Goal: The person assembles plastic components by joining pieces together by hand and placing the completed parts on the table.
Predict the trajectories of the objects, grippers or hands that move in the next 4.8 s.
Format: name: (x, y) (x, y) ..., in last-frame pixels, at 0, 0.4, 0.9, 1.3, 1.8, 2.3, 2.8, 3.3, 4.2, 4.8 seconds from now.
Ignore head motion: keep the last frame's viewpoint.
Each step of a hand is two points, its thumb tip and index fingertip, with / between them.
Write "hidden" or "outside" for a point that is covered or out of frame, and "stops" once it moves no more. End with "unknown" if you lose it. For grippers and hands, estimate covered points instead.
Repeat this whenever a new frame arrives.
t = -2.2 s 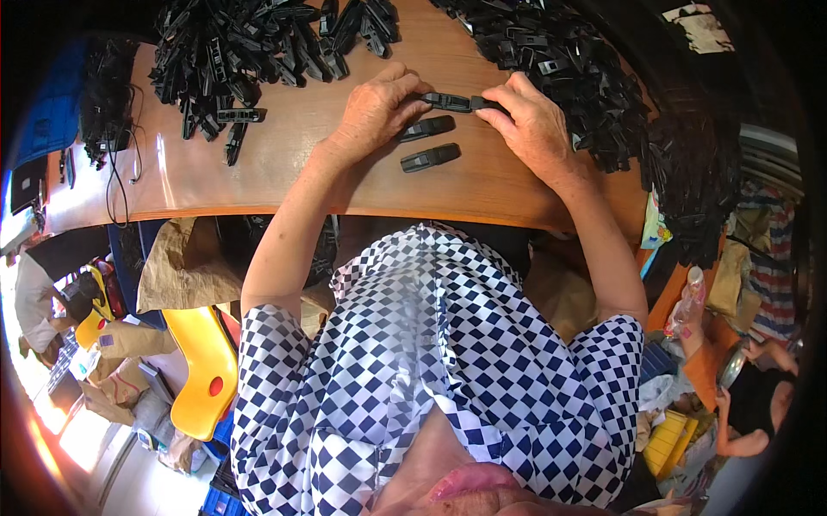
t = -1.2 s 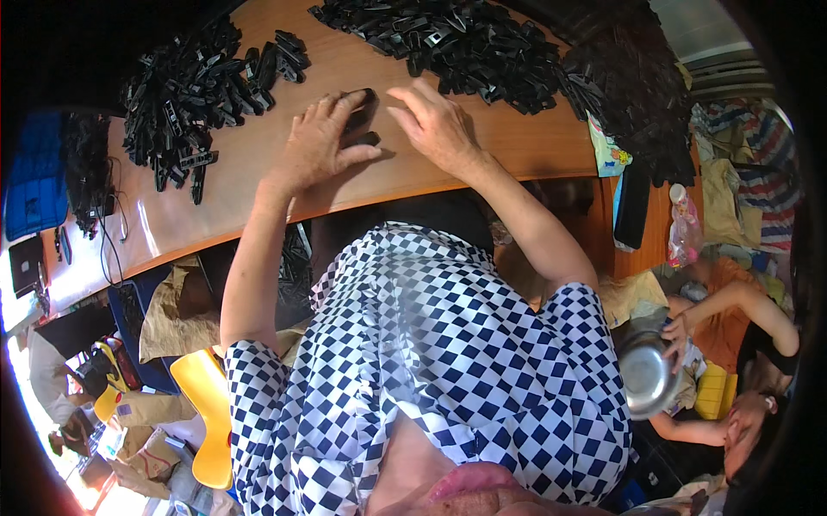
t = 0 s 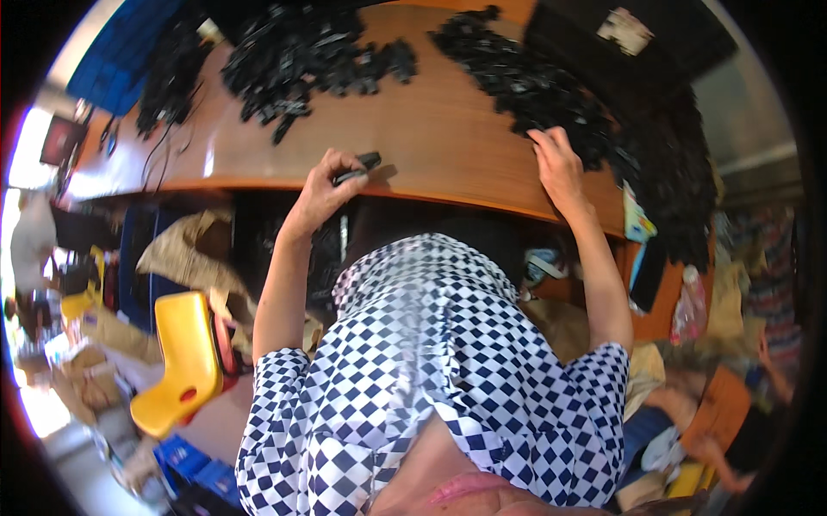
black plastic clip: hidden (349, 76) (343, 74) (417, 158) (420, 164) (428, 168) (425, 160) stops
black plastic clip: hidden hidden hidden hidden hidden hidden hidden (358, 90) (427, 140) (429, 138)
small black plastic cap: (536, 134) (478, 149) (473, 164) (475, 163) (482, 186) (461, 183) hidden hidden hidden hidden
left hand: (363, 182)/(357, 175) (296, 237)/(284, 223) (369, 93)/(354, 86) (408, 172)/(412, 153) (409, 182)/(408, 157) (419, 184)/(419, 168) (416, 179)/(418, 163) (367, 109)/(355, 102) (416, 158)/(418, 144) (423, 162)/(425, 149)
right hand: (538, 147)/(532, 135) (489, 156)/(493, 151) (475, 171)/(478, 156) (482, 174)/(481, 169) (481, 201)/(488, 183) (459, 193)/(470, 179) (448, 181)/(456, 168) (503, 126)/(499, 123) (468, 154)/(476, 144) (453, 166)/(465, 156)

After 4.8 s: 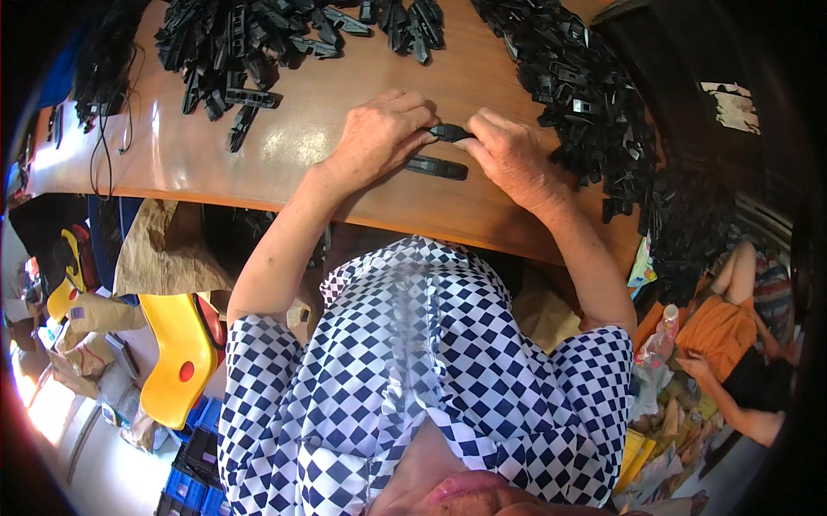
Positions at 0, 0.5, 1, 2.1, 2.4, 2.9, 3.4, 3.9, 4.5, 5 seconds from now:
black plastic clip: (447, 133) (426, 136) stops
black plastic clip: hidden (393, 20) (423, 72) (444, 112) (436, 108) stops
black plastic clip: hidden hidden hidden (421, 43) (431, 41) (430, 74) (441, 82) (441, 79) (447, 82) (456, 90)
small black plastic cap: hidden hidden hidden hidden hidden (475, 83) (468, 78) (461, 81) (470, 64) (479, 91)
left hand: (428, 138)/(431, 121) (404, 34)/(381, 23) (428, 76)/(420, 37) (422, 102)/(432, 87) (404, 40)/(426, 32) (418, 72)/(426, 52) (420, 81)/(424, 64) (429, 86)/(432, 68) (425, 79)/(426, 65) (433, 88)/(433, 73)
right hand: (462, 146)/(478, 137) (499, 70)/(514, 64) (461, 115)/(464, 98) (476, 107)/(486, 97) (520, 81)/(512, 74) (480, 79)/(477, 70) (469, 86)/(477, 75) (452, 87)/(469, 81) (461, 76)/(469, 64) (476, 98)/(488, 92)

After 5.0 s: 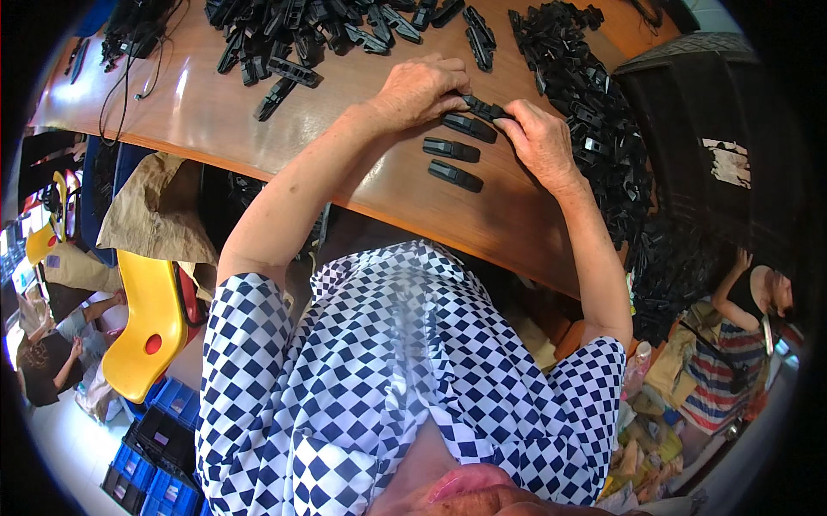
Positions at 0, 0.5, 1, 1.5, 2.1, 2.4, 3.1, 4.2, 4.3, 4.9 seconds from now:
black plastic clip: (455, 175) (455, 175) (416, 175) hidden hidden hidden hidden hidden hidden hidden
black plastic clip: (451, 150) (451, 150) (409, 165) hidden hidden hidden hidden hidden hidden hidden
black plastic clip: (469, 126) (469, 126) (404, 155) hidden hidden hidden hidden hidden hidden hidden
black plastic clip: (482, 108) (471, 89) (405, 131) (352, 187) (352, 198) (348, 194) (352, 189) (349, 195) (325, 198) hidden
left hand: (461, 103)/(463, 89) (440, 137)/(433, 123) (390, 130)/(425, 133) (338, 168)/(367, 158) (336, 179)/(350, 173) (328, 175)/(346, 167) (336, 170)/(352, 162) (333, 179)/(343, 166) (308, 181)/(317, 170) (275, 188)/(294, 179)
right hand: (498, 120)/(509, 117) (481, 90)/(479, 74) (404, 138)/(408, 119) (342, 182)/(343, 165) (342, 169)/(348, 165) (384, 61)/(394, 66) (391, 59)/(396, 62) (393, 60)/(398, 61) (386, 58)/(389, 56) (408, 64)/(405, 61)

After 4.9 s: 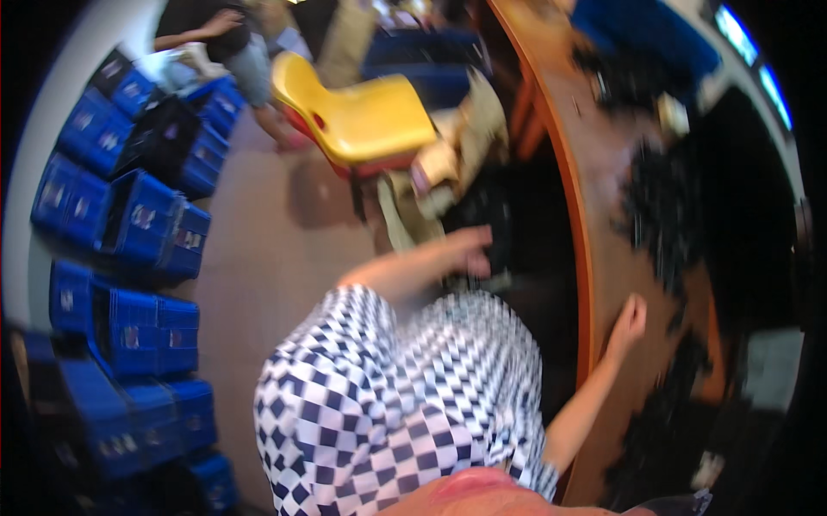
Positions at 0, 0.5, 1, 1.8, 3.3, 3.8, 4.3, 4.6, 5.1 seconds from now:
left hand: (492, 229)/(497, 241) (449, 280)/(456, 278) (478, 282)/(474, 287) (493, 285)/(488, 290) (464, 281)/(462, 284) (471, 228)/(473, 226) (456, 82)/(463, 80) (535, 353)/(549, 356) (551, 341)/(558, 336)
right hand: (632, 298)/(630, 293) (628, 284)/(623, 287) (640, 304)/(636, 307) (648, 319)/(644, 320) (637, 294)/(632, 296) (634, 296)/(630, 298) (615, 288)/(615, 287) (634, 313)/(635, 309) (634, 297)/(629, 300)

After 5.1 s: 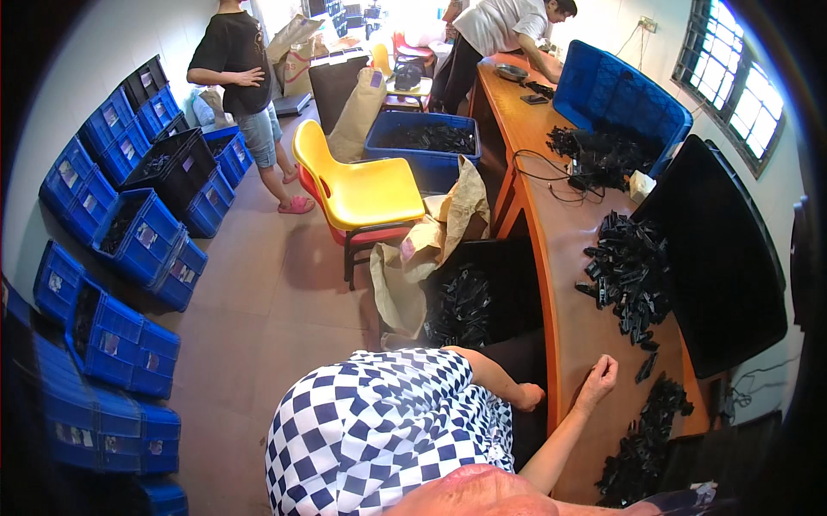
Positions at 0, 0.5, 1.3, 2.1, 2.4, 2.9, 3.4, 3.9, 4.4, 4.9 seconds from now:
black plastic clip: hidden hidden (603, 293) (596, 311) (600, 369) (598, 373) (595, 377) (592, 382) (587, 397) (579, 398)
black plastic clip: hidden hidden (587, 291) (592, 355) (592, 382) hidden hidden hidden (578, 351) (578, 351)
bunch of black plastic clip bodies: (646, 368) (646, 368) (646, 368) (646, 368) (651, 377) (617, 380) (611, 389) stops
small black plastic cap: hidden hidden hidden hidden hidden hidden hidden (593, 421) (584, 431) (565, 437)
left hand: (527, 406)/(534, 402) (530, 424)/(533, 425) (506, 455)/(512, 456) (589, 322)/(599, 307) (586, 390)/(601, 376) (587, 395)/(601, 392) (593, 392)/(603, 379) (583, 381)/(597, 378) (584, 389)/(586, 385) (570, 390)/(576, 381)
right hand: (605, 356)/(600, 360) (603, 356)/(598, 360) (598, 358)/(596, 360) (625, 377)/(631, 375) (647, 377)/(657, 375) (619, 376)/(623, 378) (625, 453)/(634, 444) (590, 421)/(599, 417) (589, 449)/(597, 435) (560, 441)/(575, 434)

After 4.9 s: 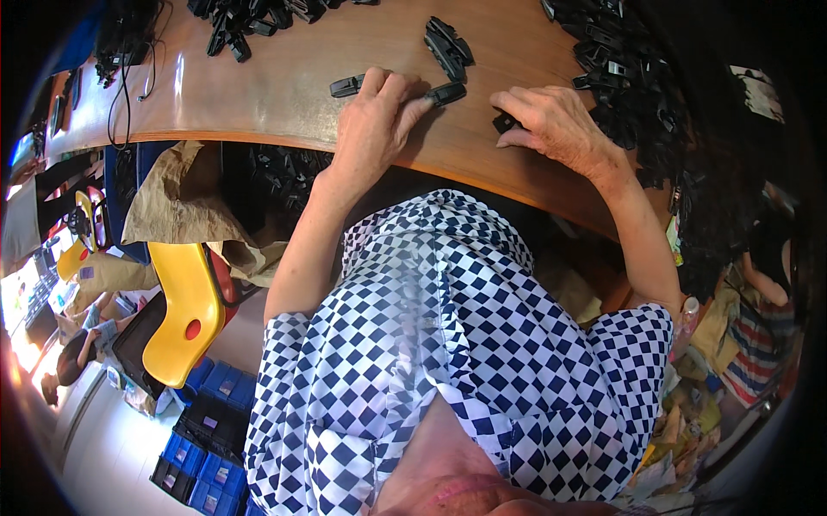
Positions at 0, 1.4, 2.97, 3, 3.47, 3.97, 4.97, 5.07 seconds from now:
black plastic clip: (442, 95) (464, 133) (451, 130) stops
black plastic clip: (351, 85) (351, 85) (408, 77) (417, 77) (465, 92) (469, 99) (465, 94) (460, 92)
small black plastic cap: hidden hidden (545, 66) (535, 71) (557, 85) (503, 106) hidden hidden
left hand: (424, 101)/(415, 84) (454, 139)/(451, 120) (394, 85)/(389, 69) (407, 85)/(402, 69) (448, 89)/(478, 72) (449, 99)/(447, 83) (454, 98)/(450, 81) (448, 66)/(436, 50)
right hand: (508, 132)/(507, 108) (478, 143)/(492, 135) (544, 77)/(543, 61) (533, 79)/(537, 63) (564, 93)/(563, 80) (499, 117)/(503, 99) (497, 100)/(508, 89) (542, 91)/(549, 80)

